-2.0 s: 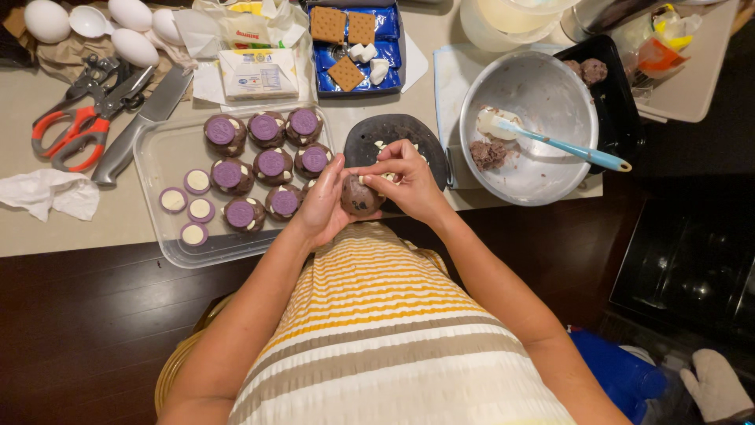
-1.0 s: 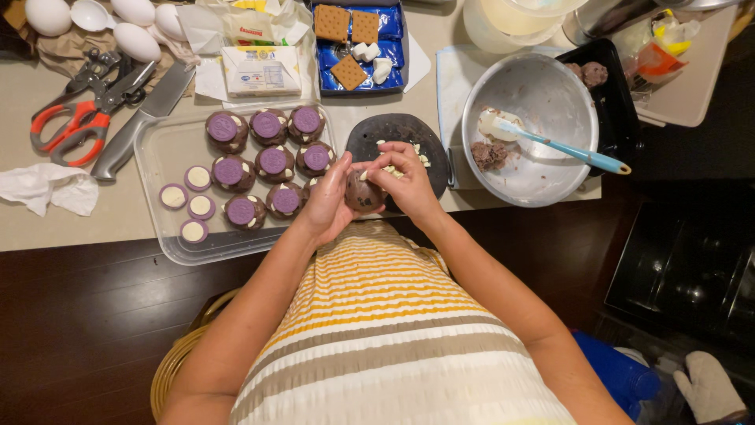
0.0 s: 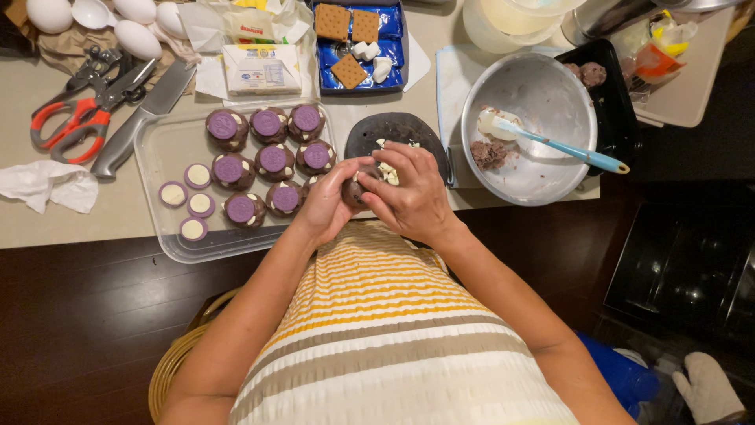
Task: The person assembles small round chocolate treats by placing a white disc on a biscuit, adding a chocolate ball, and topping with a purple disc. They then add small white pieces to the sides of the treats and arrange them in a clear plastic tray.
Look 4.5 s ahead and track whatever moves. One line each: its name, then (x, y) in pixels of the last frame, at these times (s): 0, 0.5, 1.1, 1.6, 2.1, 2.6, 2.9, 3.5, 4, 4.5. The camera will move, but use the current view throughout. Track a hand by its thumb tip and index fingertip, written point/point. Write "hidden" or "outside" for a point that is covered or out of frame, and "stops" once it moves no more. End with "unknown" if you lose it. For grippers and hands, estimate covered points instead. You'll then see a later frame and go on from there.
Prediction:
chocolate dough ball with white chips: (362, 189) (363, 189) (362, 185) (357, 179) (351, 177) (349, 178) (354, 179) (363, 170) (354, 168) (355, 170)
left hand: (348, 164)/(369, 160) (348, 166)/(369, 162) (346, 161)/(369, 153) (348, 164)/(358, 153) (337, 159)/(353, 150) (334, 161)/(349, 151) (337, 160)/(354, 154) (346, 150)/(362, 143) (339, 148)/(352, 142) (340, 150)/(352, 143)
right hand: (369, 193)/(363, 174) (382, 175)/(367, 160) (375, 193)/(356, 165) (406, 192)/(409, 184) (400, 171)/(400, 161) (397, 164)/(398, 159) (412, 155)/(408, 152) (422, 154)/(419, 147) (412, 167)/(417, 158) (407, 168)/(418, 163)

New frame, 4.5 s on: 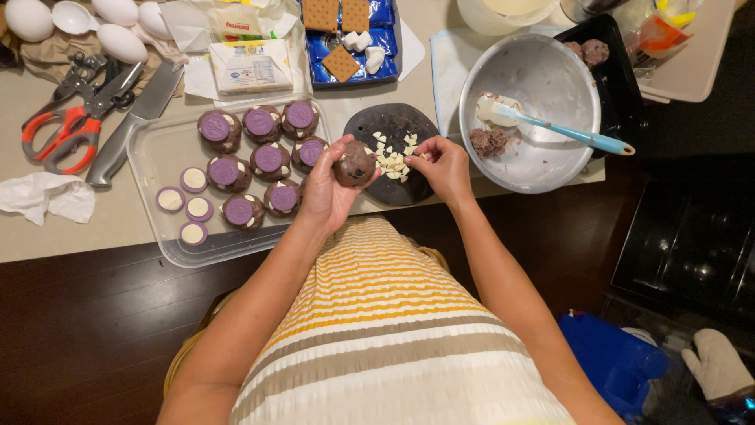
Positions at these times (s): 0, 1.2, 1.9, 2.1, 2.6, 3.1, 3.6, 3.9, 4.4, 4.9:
chocolate dough ball with white chips: (354, 164) (367, 163) (372, 164) (373, 166) (378, 168) (378, 169) (375, 169) (373, 166) (371, 163) (366, 169)
small white chocolate piece: (423, 156) (381, 175) (382, 175) (383, 175) (390, 177) (386, 177) (382, 176) (380, 176) (379, 173) hidden
left hand: (337, 145)/(350, 137) (346, 145)/(365, 135) (358, 150)/(370, 132) (357, 153)/(371, 133) (365, 155)/(378, 136) (361, 152)/(378, 137) (351, 148)/(377, 138) (348, 147)/(375, 138) (365, 163)/(369, 134) (323, 140)/(368, 136)
right hand: (407, 159)/(418, 154) (385, 179)/(386, 175) (386, 184)/(388, 176) (389, 184)/(390, 176) (405, 185)/(390, 179) (388, 184)/(392, 171) (389, 190)/(385, 171) (387, 203)/(388, 168) (392, 208)/(399, 154) (376, 221)/(380, 158)

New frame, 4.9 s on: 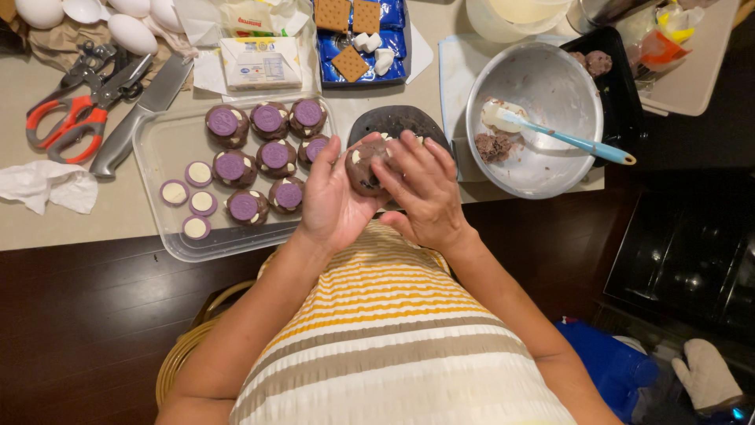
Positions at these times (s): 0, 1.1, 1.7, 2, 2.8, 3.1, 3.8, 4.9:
chocolate dough ball with white chips: (372, 169) (300, 198) (269, 207) (264, 210) (208, 141) (215, 141) (203, 140) (203, 140)
purple cookie half with cream: (199, 174) (199, 174) (199, 174) (199, 174) (199, 174) (199, 174) (219, 175) (188, 143)
left hand: (330, 139)/(375, 137) (266, 169)/(311, 147) (251, 174)/(289, 164) (236, 181)/(290, 172) (169, 162)/(144, 145) (193, 174)/(174, 158) (233, 192)/(221, 175) (227, 179)/(214, 162)
right hand: (380, 220)/(386, 158) (304, 210)/(284, 174) (277, 228)/(266, 164) (268, 245)/(249, 183) (239, 161)/(191, 126) (242, 167)/(204, 129) (256, 176)/(261, 171) (242, 159)/(229, 132)

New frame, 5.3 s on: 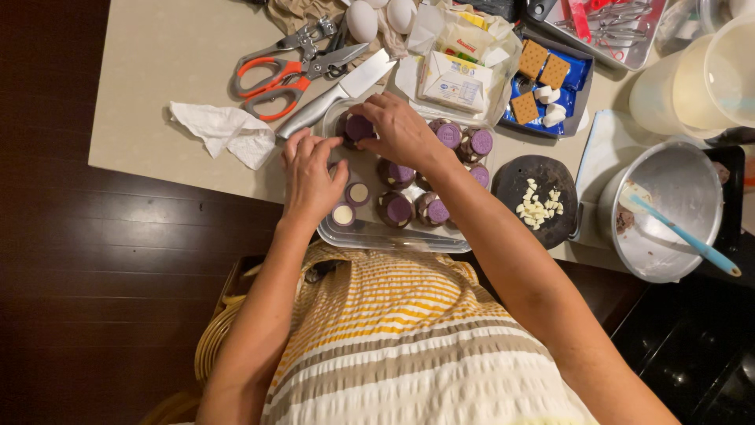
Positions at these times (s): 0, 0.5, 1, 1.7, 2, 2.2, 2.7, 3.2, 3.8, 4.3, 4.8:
left hand: (343, 164)/(339, 143) (344, 170)/(341, 141) (343, 168)/(336, 137) (355, 154)/(344, 118) (345, 143)/(342, 116) (345, 149)/(333, 136) (349, 160)/(346, 145) (339, 161)/(334, 125) (346, 151)/(347, 114) (349, 155)/(356, 123) (340, 157)/(342, 113)
right hand: (362, 149)/(353, 112) (356, 151)/(361, 116) (356, 143)/(360, 112) (366, 131)/(353, 125) (362, 146)/(357, 134) (365, 148)/(359, 127) (359, 145)/(357, 127) (370, 145)/(357, 121) (385, 131)/(361, 115) (384, 141)/(364, 124) (365, 142)/(345, 112)

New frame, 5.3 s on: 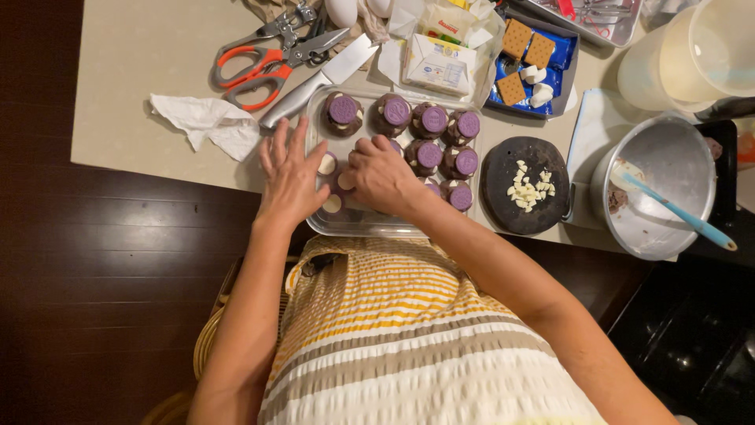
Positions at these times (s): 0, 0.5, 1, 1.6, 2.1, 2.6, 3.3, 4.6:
purple cookie half with cream: (326, 164) (324, 185) (371, 232) (409, 231) stops
purple cookie half with cream: (346, 181) (358, 201) (429, 234) (431, 228) stops
purple cookie half with cream: (332, 204) (332, 204) (332, 204) (332, 204) (327, 205) (360, 219) stops
square graham cracker: (511, 90) (511, 90) (511, 90) (511, 90) (511, 90) (511, 90) (486, 81) (503, 74)
white marshmallow piece: (541, 94) (541, 94) (541, 94) (541, 94) (541, 94) (541, 94) (541, 95) (563, 75)
left hand: (326, 189)/(323, 147) (325, 202)/(318, 179) (370, 241)/(361, 225) (415, 245)/(383, 233) (323, 214)/(308, 176) (355, 208)/(331, 160) (471, 84)/(472, 73) (494, 72)/(486, 56)
right hand: (355, 197)/(352, 176) (365, 217)/(356, 184) (426, 249)/(432, 222) (419, 238)/(440, 220) (463, 208)/(477, 194) (488, 193)/(500, 177) (511, 115)/(506, 105) (540, 59)/(528, 65)

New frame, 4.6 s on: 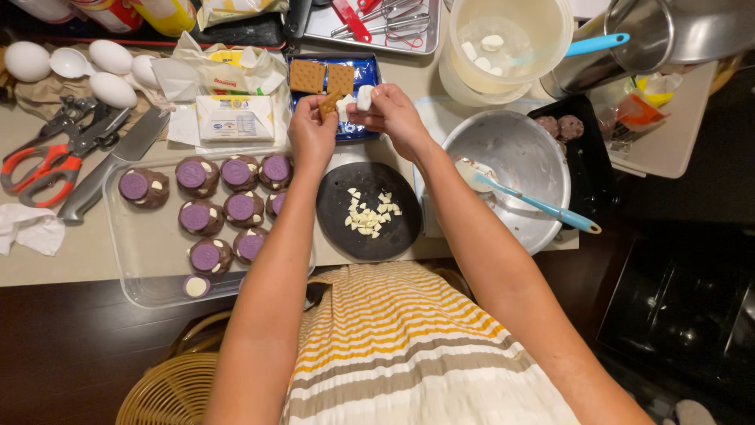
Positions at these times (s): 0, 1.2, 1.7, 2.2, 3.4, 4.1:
square graham cracker: (330, 105) (442, 161) (504, 175) (502, 173) (516, 169) (511, 173)
white marshmallow piece: (365, 98) (449, 162) (512, 175) (510, 172) (526, 169) (521, 172)
rough scoop of chocolate dough: hidden hidden hidden (502, 156) (544, 168) (505, 189)
left hand: (340, 101)/(327, 88) (431, 160)/(436, 153) (478, 173)/(478, 166) (471, 171)/(470, 162) (488, 167)/(488, 159) (483, 170)/(483, 162)
right hand: (367, 81)/(361, 88) (489, 156)/(487, 141) (500, 175)/(505, 141) (499, 172)/(508, 148) (535, 180)/(532, 156) (504, 202)/(483, 179)

